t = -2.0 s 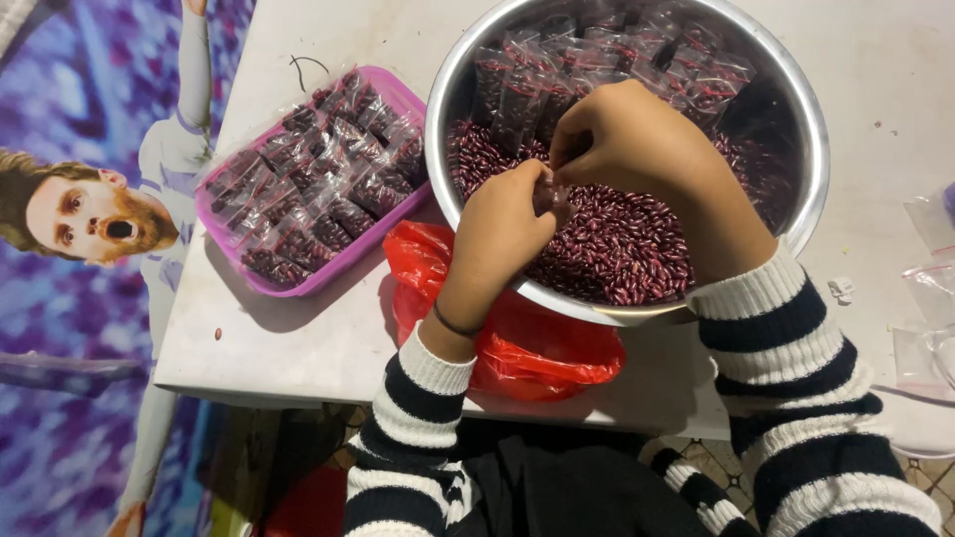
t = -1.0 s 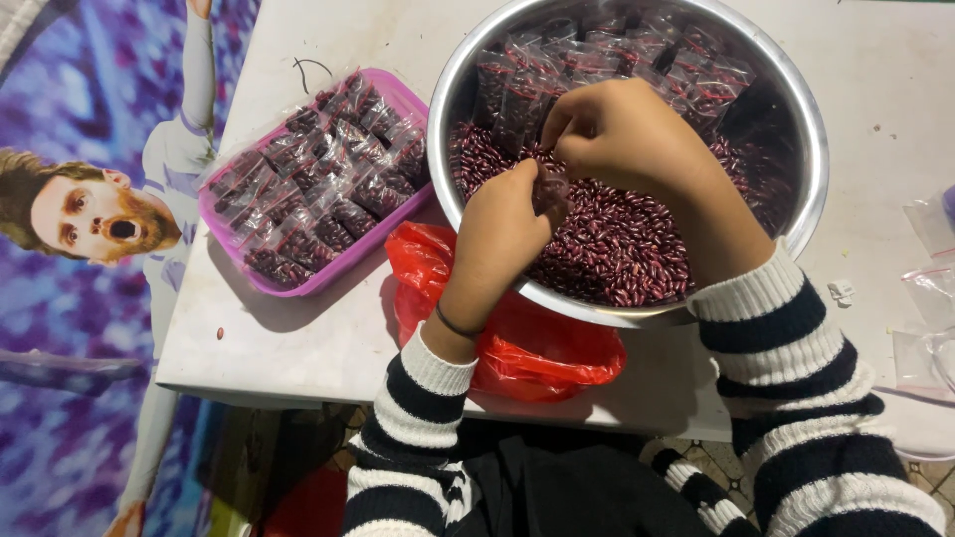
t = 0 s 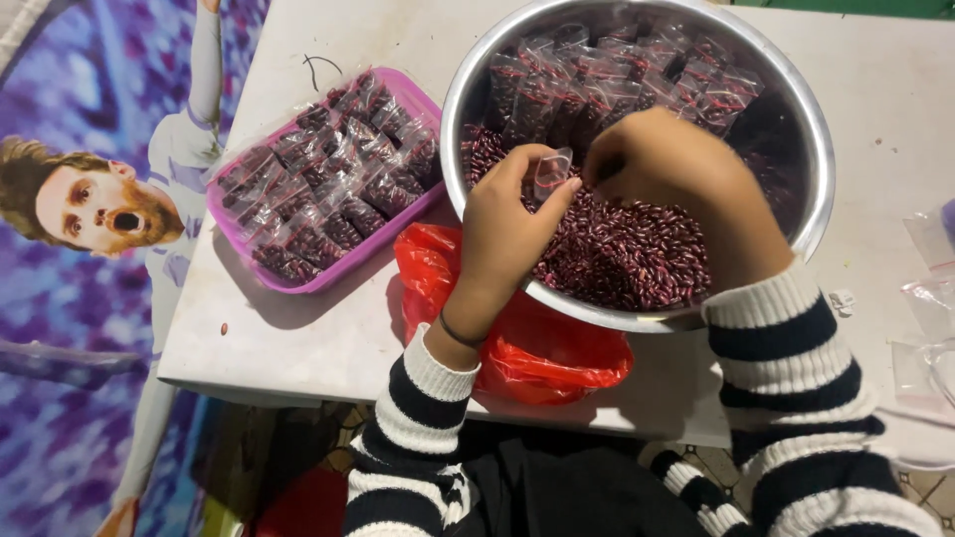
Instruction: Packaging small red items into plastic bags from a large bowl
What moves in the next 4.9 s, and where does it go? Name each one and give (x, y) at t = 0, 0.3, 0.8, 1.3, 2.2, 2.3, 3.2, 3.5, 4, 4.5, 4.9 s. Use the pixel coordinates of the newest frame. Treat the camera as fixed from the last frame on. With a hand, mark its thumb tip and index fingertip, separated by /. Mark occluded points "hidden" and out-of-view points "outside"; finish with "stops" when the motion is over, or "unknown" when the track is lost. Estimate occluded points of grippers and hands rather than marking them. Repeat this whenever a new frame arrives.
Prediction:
small zip bag for red beans: (551, 175) (558, 190) (560, 194) (556, 191) (557, 179) (557, 182) (551, 186) (560, 165) (583, 146) (588, 144) (592, 136)
left hand: (576, 181)/(553, 158) (564, 206)/(562, 179) (559, 207)/(558, 187) (553, 207)/(555, 183) (581, 193)/(563, 161) (577, 194)/(563, 174) (552, 210)/(554, 176) (576, 185)/(531, 128) (575, 187)/(542, 134) (579, 188)/(551, 145) (579, 187)/(566, 160)
right hand: (591, 198)/(587, 181) (581, 160)/(574, 146) (566, 176)/(562, 167) (584, 164)/(559, 153) (592, 200)/(580, 177) (587, 178)/(571, 169) (569, 192)/(557, 187) (589, 158)/(583, 160) (606, 120)/(592, 126) (618, 133)/(604, 118) (672, 209)/(673, 184)

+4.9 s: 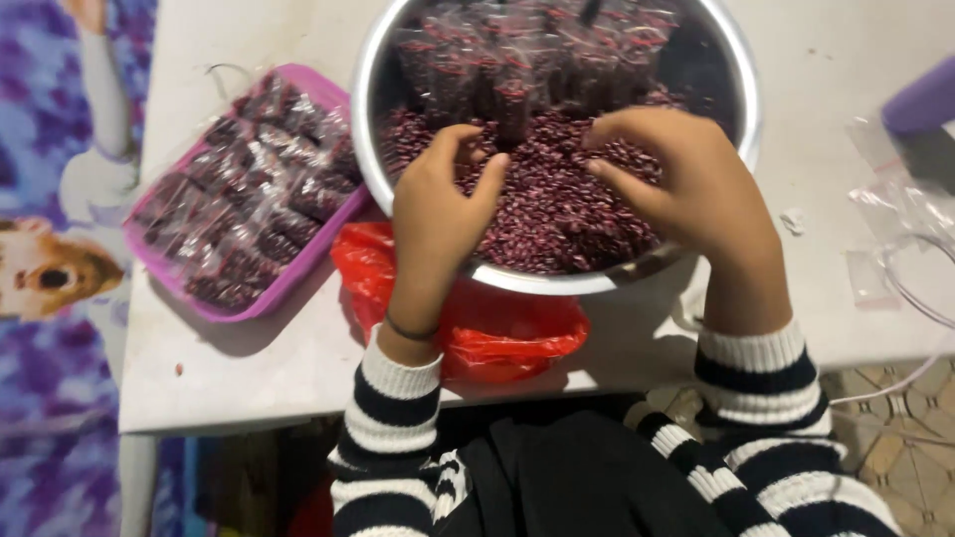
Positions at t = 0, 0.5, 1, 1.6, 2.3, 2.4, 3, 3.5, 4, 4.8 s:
small zip bag for red beans: (886, 206) (912, 194) (907, 199) (575, 149) (471, 157) (463, 169) (465, 168) (458, 175) (435, 156) (475, 156)
left hand: (498, 160)/(480, 134) (510, 154)/(499, 142) (508, 159)/(498, 149) (494, 149)/(492, 143) (465, 149)/(466, 154) (468, 152)/(461, 163) (502, 170)/(497, 167) (507, 174)/(493, 169) (477, 152)/(461, 129) (510, 168)/(483, 144)
right hand: (590, 167)/(587, 141) (919, 214)/(938, 174) (880, 190)/(880, 185) (580, 149)/(565, 141) (511, 128)/(471, 107) (502, 141)/(463, 127) (487, 144)/(479, 146) (506, 180)/(483, 184) (528, 246)/(513, 180) (536, 177)/(529, 157)

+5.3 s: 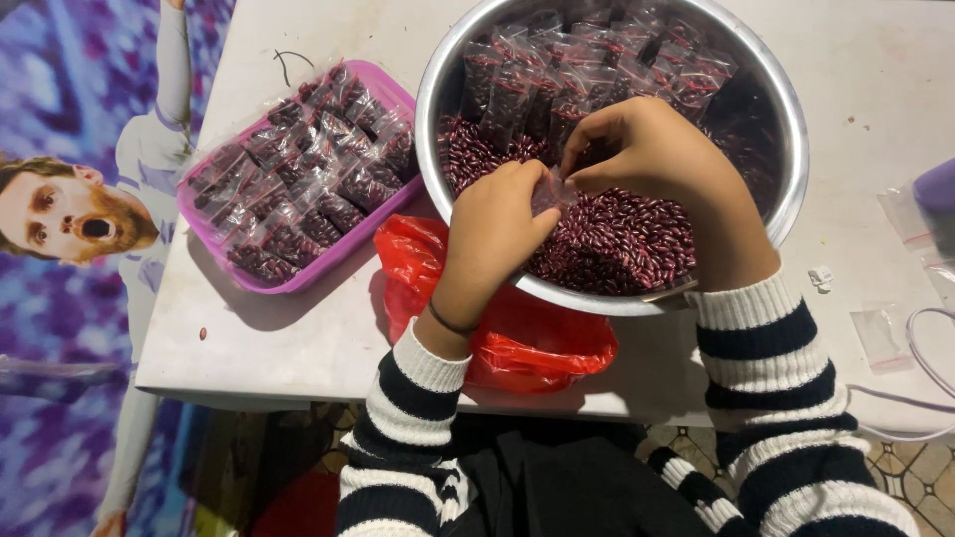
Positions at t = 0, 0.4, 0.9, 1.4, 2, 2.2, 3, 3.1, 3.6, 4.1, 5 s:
right hand: (579, 186)/(565, 180) (570, 183)/(556, 181) (602, 149)/(565, 142) (577, 272)/(555, 233) (569, 175)/(561, 164) (565, 179)/(558, 167) (567, 185)/(547, 149) (557, 189)/(544, 151) (560, 259)/(549, 233) (554, 169)/(549, 150) (562, 171)/(552, 159)

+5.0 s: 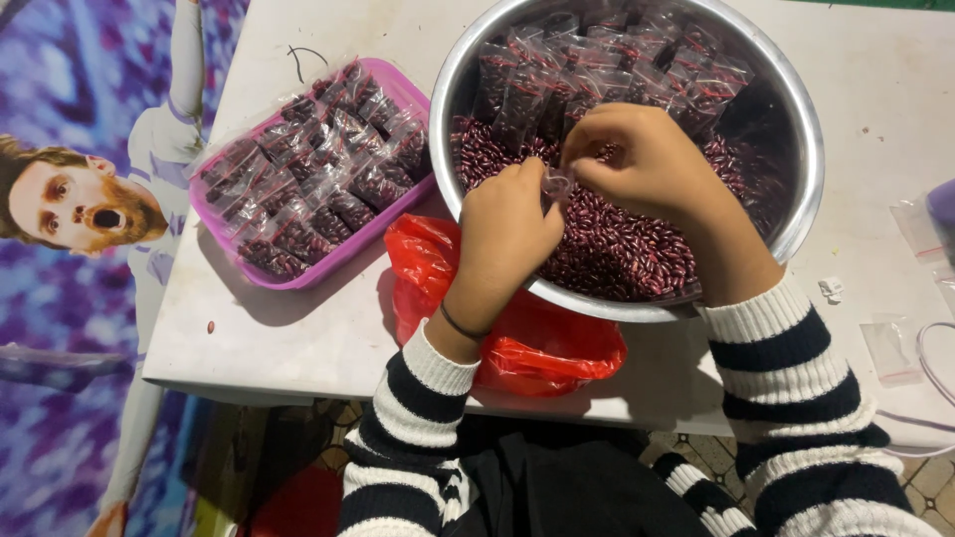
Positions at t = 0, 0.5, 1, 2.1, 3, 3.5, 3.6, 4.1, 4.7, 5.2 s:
small zip bag for red beans: (555, 189) (556, 187) (555, 184) (567, 132) (584, 138) stops
empty clear zip bag: hidden hidden hidden hidden hidden hidden (812, 212) (718, 225) (609, 233) (609, 233)
left hand: (550, 208)/(540, 188) (556, 205)/(540, 188) (547, 211)/(539, 194) (578, 217)/(540, 225) (584, 211)/(547, 242) (587, 216)/(560, 231) (586, 216)/(562, 229) (582, 211)/(562, 222) (591, 215)/(568, 222) (582, 212)/(561, 224)
right hand: (577, 172)/(567, 161) (594, 273)/(579, 256) (561, 166)/(558, 165) (591, 133)/(571, 117) (930, 142)/(933, 113) (765, 210)/(768, 208) (807, 205)/(808, 192) (708, 242)/(716, 195) (809, 196)/(829, 186) (748, 212)/(731, 209)

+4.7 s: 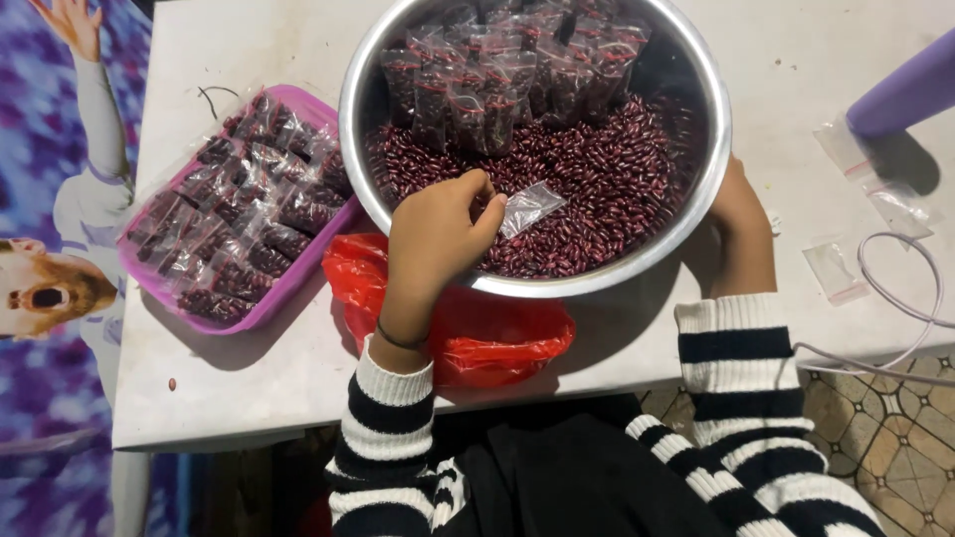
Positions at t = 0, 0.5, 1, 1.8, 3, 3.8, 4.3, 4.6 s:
empty clear zip bag: hidden (637, 162) (530, 228) stops
bunch of empty clear zip bags: (900, 209) (900, 209) (856, 163) (846, 177) (653, 155) (531, 172) (535, 203) (538, 211)
right hand: (725, 137)/(739, 124) (649, 167)/(632, 168) (871, 186)/(872, 148) (865, 176)/(868, 158) (667, 163)/(644, 133) (552, 174)/(528, 143) (509, 203)/(515, 187) (520, 217)/(506, 197)

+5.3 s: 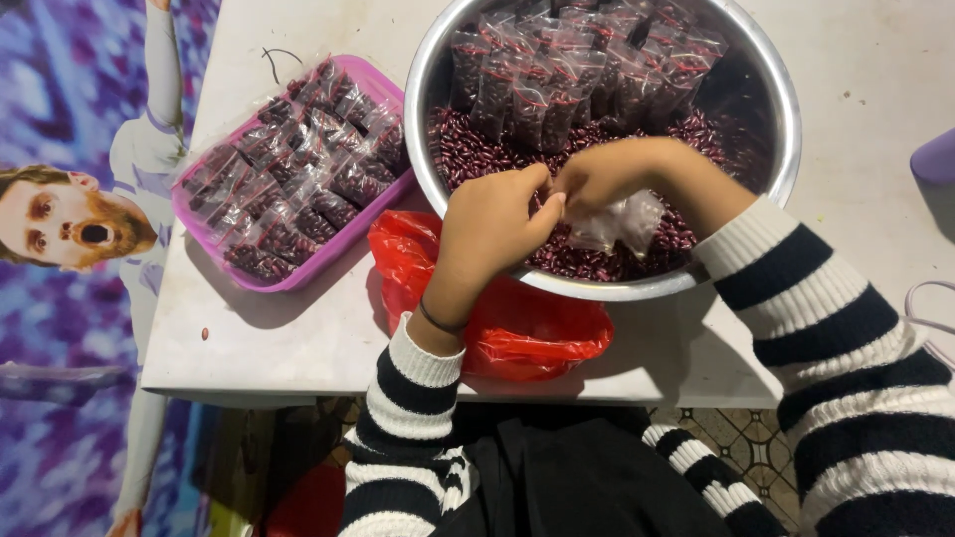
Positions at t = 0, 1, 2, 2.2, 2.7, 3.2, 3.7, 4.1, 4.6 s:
bunch of empty clear zip bags: (619, 209) (595, 212) (608, 209) (619, 178) stops
empty clear zip bag: hidden (558, 180) (559, 171) (539, 149) (545, 159) (550, 156) (534, 131) (524, 130) (519, 80)
left hand: (559, 197)/(541, 205) (560, 199)/(540, 205) (563, 198)/(541, 204) (560, 196)/(530, 207) (558, 198)/(537, 209) (550, 172)/(547, 174) (531, 112)/(527, 122) (518, 108)/(517, 115) (518, 105)/(523, 85)
right hand: (573, 223)/(563, 222) (585, 244)/(577, 237) (582, 216)/(573, 217) (616, 71)/(623, 74) outside (556, 176)/(539, 131) (572, 182)/(540, 157) (574, 193)/(531, 155) (532, 97)/(533, 25)

